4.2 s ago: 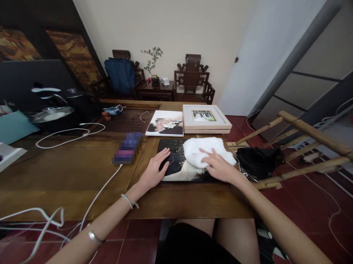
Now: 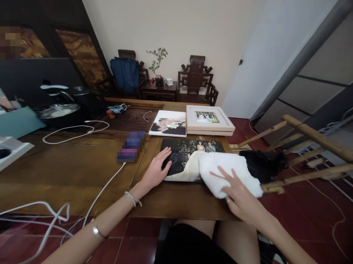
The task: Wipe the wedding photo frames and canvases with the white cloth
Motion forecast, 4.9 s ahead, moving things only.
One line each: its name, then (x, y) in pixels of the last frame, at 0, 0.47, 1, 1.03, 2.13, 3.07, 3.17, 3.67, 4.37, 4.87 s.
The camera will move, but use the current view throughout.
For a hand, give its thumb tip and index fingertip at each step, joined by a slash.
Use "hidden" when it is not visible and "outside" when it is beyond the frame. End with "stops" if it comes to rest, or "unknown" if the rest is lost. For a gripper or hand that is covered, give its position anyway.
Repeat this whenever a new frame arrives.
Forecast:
white fluffy cloth: (228, 174) (214, 145) (213, 177) (218, 177) (275, 145) (267, 171) (254, 175) (229, 173) (229, 185) (215, 142)
dark wedding canvas with white back and gold stand: (196, 160) (196, 160) (196, 160) (196, 160) (229, 141) (191, 164) (191, 163) stops
left hand: (171, 161)/(174, 152) (171, 161)/(174, 151) (170, 160)/(174, 151) (170, 160)/(174, 152) (167, 158)/(162, 142) (161, 157)/(164, 158) (161, 158)/(165, 159) (171, 165)/(162, 153) (171, 166)/(172, 152) (172, 165)/(172, 151)
right hand: (232, 197)/(222, 200) (211, 157)/(201, 153) (224, 205)/(210, 207) (229, 205)/(215, 206) (234, 160)/(245, 162) (257, 189)/(256, 174) (252, 195)/(240, 182) (231, 196)/(226, 202) (232, 205)/(221, 210) (215, 152)/(204, 149)

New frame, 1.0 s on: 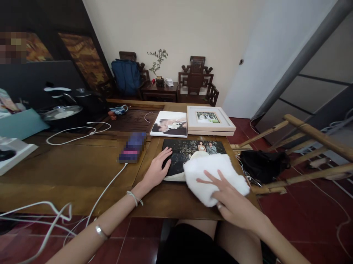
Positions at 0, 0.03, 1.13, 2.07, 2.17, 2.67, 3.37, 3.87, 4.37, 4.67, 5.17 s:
white fluffy cloth: (214, 177) (220, 177) (275, 145) (268, 171) (256, 175) (231, 173) (230, 185) (215, 142) (233, 191) (218, 148) (229, 175)
dark wedding canvas with white back and gold stand: (197, 160) (197, 160) (229, 141) (192, 164) (192, 163) stops
left hand: (171, 160)/(175, 152) (171, 160)/(175, 152) (168, 158)/(163, 142) (162, 158)/(165, 158) (163, 158)/(166, 159) (172, 165)/(163, 153) (172, 166)/(173, 152) (173, 166)/(173, 152) (173, 166)/(173, 152) (173, 165)/(173, 152) (168, 161)/(171, 150)
right hand: (226, 205)/(211, 207) (230, 205)/(216, 207) (235, 160)/(246, 162) (259, 189)/(257, 174) (253, 195)/(241, 182) (232, 196)/(227, 202) (234, 205)/(223, 210) (216, 152)/(205, 149) (246, 218)/(230, 219) (221, 160)/(209, 157) (236, 197)/(223, 200)

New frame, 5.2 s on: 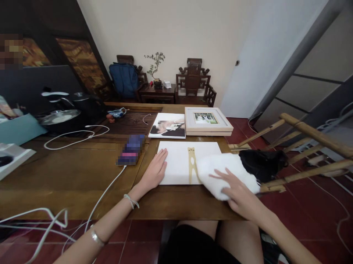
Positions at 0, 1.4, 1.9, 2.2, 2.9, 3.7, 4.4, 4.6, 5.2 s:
white fluffy cloth: (227, 175) (219, 153) (229, 172) (228, 171) (226, 170) (222, 159) (216, 147) (216, 146) (215, 154)
right hand: (235, 196)/(223, 199) (223, 168)/(211, 166) (236, 193)/(221, 195) (237, 192)/(222, 191) (232, 190)/(220, 191) (226, 176)/(214, 173) (219, 159)/(208, 155) (217, 159)/(206, 155) (213, 168)/(201, 161)

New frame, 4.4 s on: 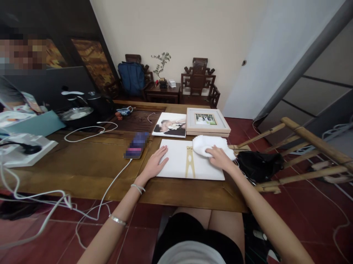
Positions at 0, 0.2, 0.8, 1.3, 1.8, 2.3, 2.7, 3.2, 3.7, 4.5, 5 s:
white fluffy cloth: (212, 147) (212, 146) (211, 153) (196, 175) (188, 147) (187, 159) (173, 156) (186, 143) (199, 141) (222, 172) (217, 154)
left hand: (168, 159)/(170, 149) (168, 158)/(170, 149) (168, 159)/(170, 149) (168, 158)/(169, 149) (165, 156)/(170, 149) (165, 156)/(170, 149) (146, 147)/(155, 140) (166, 158)/(169, 150) (166, 158)/(168, 150) (167, 158)/(169, 151) (170, 158)/(169, 149)
right hand: (214, 158)/(205, 154) (212, 158)/(203, 154) (208, 166)/(198, 158) (191, 193)/(183, 193) (180, 158)/(174, 154) (184, 174)/(175, 172) (167, 170)/(160, 169) (180, 150)/(173, 148) (195, 144)/(188, 140) (226, 192)/(213, 191) (218, 170)/(207, 168)

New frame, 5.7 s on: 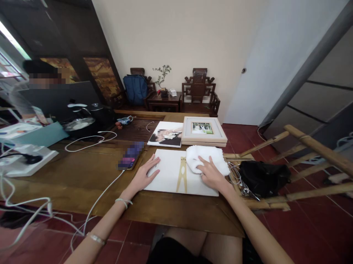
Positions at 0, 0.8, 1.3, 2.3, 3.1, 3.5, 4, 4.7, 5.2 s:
white fluffy cloth: (206, 160) (206, 157) (208, 192) (209, 195) (207, 191) (203, 170) (205, 181) (177, 150) (204, 158)
right hand: (205, 175)/(194, 170) (205, 169)/(195, 164) (214, 219)/(202, 221) (214, 222)/(202, 220) (210, 213)/(198, 212) (198, 182)/(195, 181) (206, 201)/(196, 202) (162, 153)/(164, 151) (193, 158)/(193, 158)

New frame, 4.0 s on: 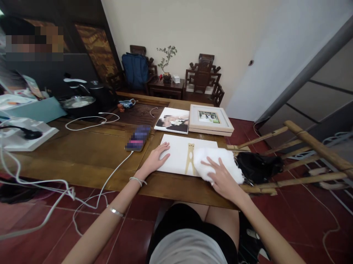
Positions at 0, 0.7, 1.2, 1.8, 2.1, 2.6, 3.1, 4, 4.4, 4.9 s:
white fluffy cloth: (217, 165) (189, 136) (215, 144) (216, 161) (212, 143) (218, 171) (196, 159) (191, 167) (191, 145) (187, 166)
left hand: (170, 154)/(172, 148) (170, 155)/(172, 149) (170, 155)/(172, 149) (170, 155)/(171, 149) (170, 155)/(171, 149) (170, 154)/(172, 145) (170, 155)/(171, 144) (168, 153)/(171, 144) (169, 153)/(171, 144) (165, 149)/(168, 142)
right hand: (217, 182)/(207, 182) (175, 137)/(175, 136) (205, 144)/(203, 144) (211, 167)/(206, 169) (203, 147)/(201, 148) (214, 182)/(209, 183) (190, 172)/(182, 166) (179, 182)/(172, 181) (184, 154)/(175, 149) (182, 179)/(175, 181)

